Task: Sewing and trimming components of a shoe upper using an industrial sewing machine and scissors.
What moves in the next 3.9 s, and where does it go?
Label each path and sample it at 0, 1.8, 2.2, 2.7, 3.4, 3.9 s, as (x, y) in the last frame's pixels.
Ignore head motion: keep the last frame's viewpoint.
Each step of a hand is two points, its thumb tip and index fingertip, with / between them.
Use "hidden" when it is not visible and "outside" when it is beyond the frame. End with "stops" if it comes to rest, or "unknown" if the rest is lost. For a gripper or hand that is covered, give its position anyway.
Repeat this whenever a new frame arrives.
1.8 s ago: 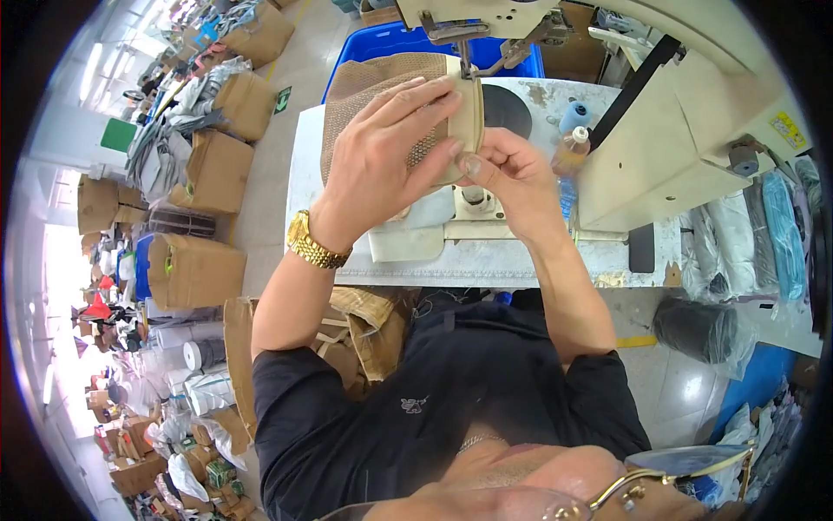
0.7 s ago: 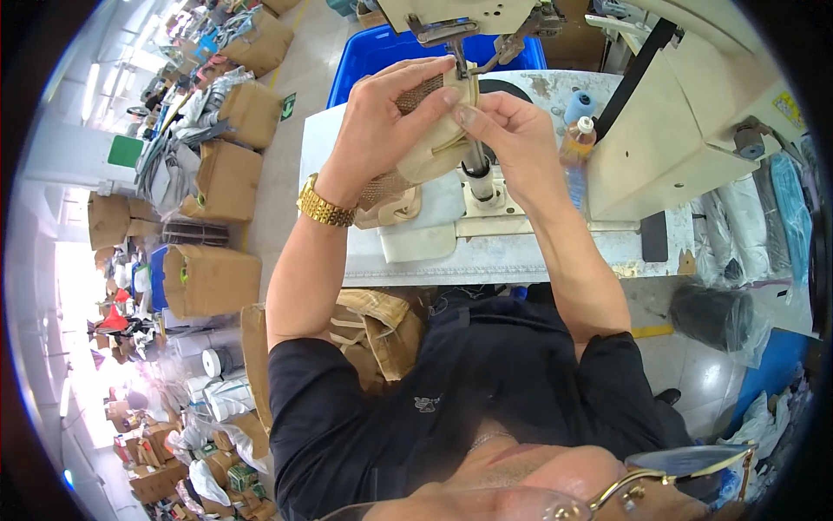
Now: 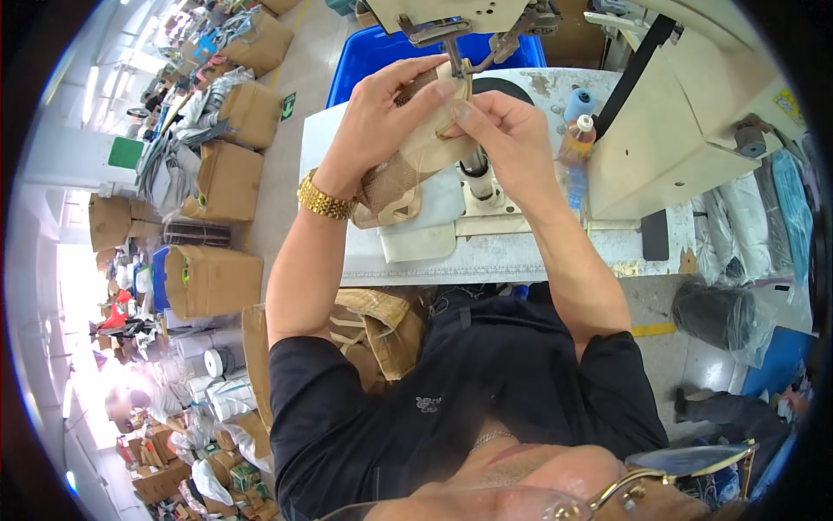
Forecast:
tan mesh shoe upper with cream trim: (416, 150) (454, 163) (451, 162) (470, 148) (465, 157) (458, 156)
left hand: (448, 94)/(444, 64) (454, 94)/(442, 58) (452, 85)/(452, 54) (472, 76)/(471, 44) (464, 80)/(459, 46) (463, 82)/(460, 47)
right hand: (456, 109)/(446, 117) (476, 101)/(481, 73) (486, 93)/(484, 59) unknown

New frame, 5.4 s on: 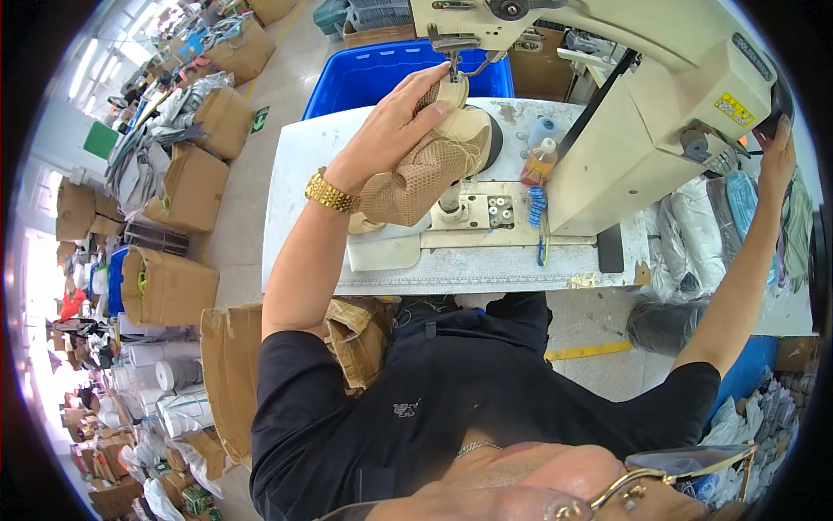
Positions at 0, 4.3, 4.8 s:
tan mesh shoe upper with cream trim: (429, 159) (446, 159) (464, 162)
left hand: (448, 106)/(445, 68) (463, 96)/(442, 60) (474, 102)/(452, 65)

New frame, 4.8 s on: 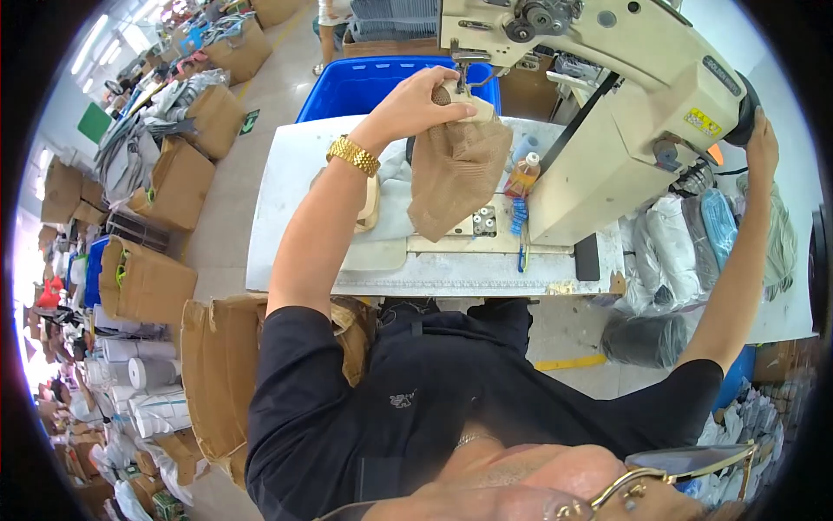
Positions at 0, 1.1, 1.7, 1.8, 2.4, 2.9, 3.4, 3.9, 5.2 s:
tan mesh shoe upper with cream trim: (458, 167) (439, 248) (391, 73) (398, 69) (394, 239) (453, 323) (460, 308) stops
blue-handled thread snips: (523, 255) (523, 255) (523, 255) (523, 255) (523, 255) (529, 248) (528, 303) (470, 329) (467, 330)
black sewing machine handwheel: (745, 113) (717, 110) (717, 110) (717, 110) hidden hidden hidden hidden hidden
left hand: (472, 112)/(454, 79) (433, 190)/(431, 185) (412, 77)/(421, 67) (424, 76)/(432, 67) (349, 212)/(343, 204) (412, 311)/(423, 316) (428, 302)/(437, 306) (437, 311)/(446, 314) (442, 316)/(452, 310)
right hand: (757, 114)/(751, 119) (732, 134)/(733, 122) (476, 104)/(463, 112) (478, 105)/(465, 109) (486, 250)/(481, 247) (518, 251)/(530, 253) (528, 309)/(526, 291) (460, 338)/(468, 329) (460, 337)/(465, 330)

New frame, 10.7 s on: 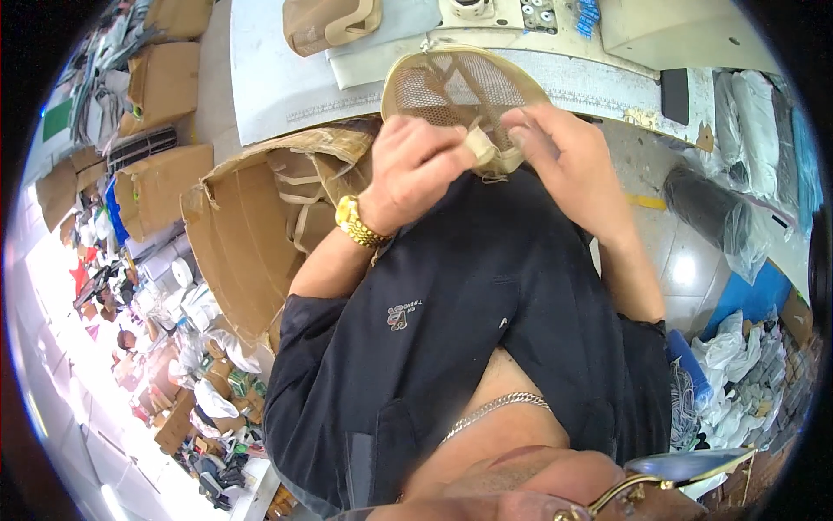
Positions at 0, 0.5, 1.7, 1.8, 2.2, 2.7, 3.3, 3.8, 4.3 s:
tan mesh shoe upper with cream trim: (463, 107) (467, 120) (463, 120) (462, 121) (465, 122) (465, 122) (467, 122) (469, 121) (498, 117)
blue-handled thread snips: (518, 141) (525, 184) (520, 179) (520, 179) (521, 183) (523, 180) (521, 184) (551, 168) (524, 130)
left hand: (459, 157)/(469, 152) (470, 197)/(482, 186) (468, 199)/(485, 190) (468, 199)/(484, 190) (472, 199)/(486, 189) (471, 198)/(487, 186) (473, 198)/(489, 188) (459, 144)/(460, 133) (456, 117)/(481, 119)
right hand: (517, 135)/(515, 116) (514, 200)/(522, 180) (506, 192)/(519, 177) (505, 191)/(517, 178) (506, 196)/(513, 179) (510, 193)/(520, 177) (505, 197)/(517, 183) (532, 172)/(541, 152) (508, 139)/(521, 118)

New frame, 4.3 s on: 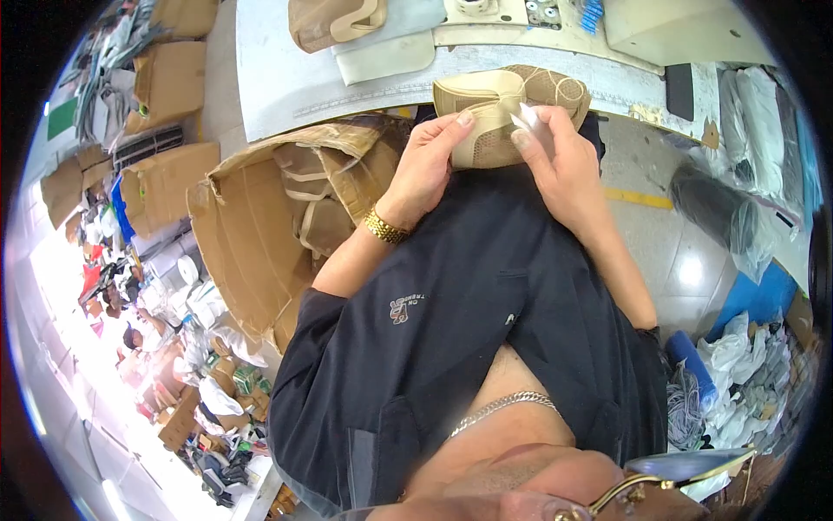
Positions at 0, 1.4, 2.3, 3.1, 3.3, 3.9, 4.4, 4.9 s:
tan mesh shoe upper with cream trim: (505, 113) (515, 120) stops
blue-handled thread snips: (531, 126) (526, 139) (521, 143) (524, 152) (526, 167) (528, 152) (523, 153) (526, 144)
left hand: (463, 113)/(488, 116) (464, 117)/(494, 130) (474, 117)/(500, 133) (486, 130)/(503, 142) (489, 137)/(504, 144) (486, 134)/(500, 148) stops
right hand: (515, 135)/(528, 115) (506, 149)/(521, 140) (506, 155)/(520, 144) (509, 157)/(523, 151) (505, 173)/(519, 160) (508, 162)/(524, 153) (508, 161)/(526, 154) (511, 155)/(523, 156)

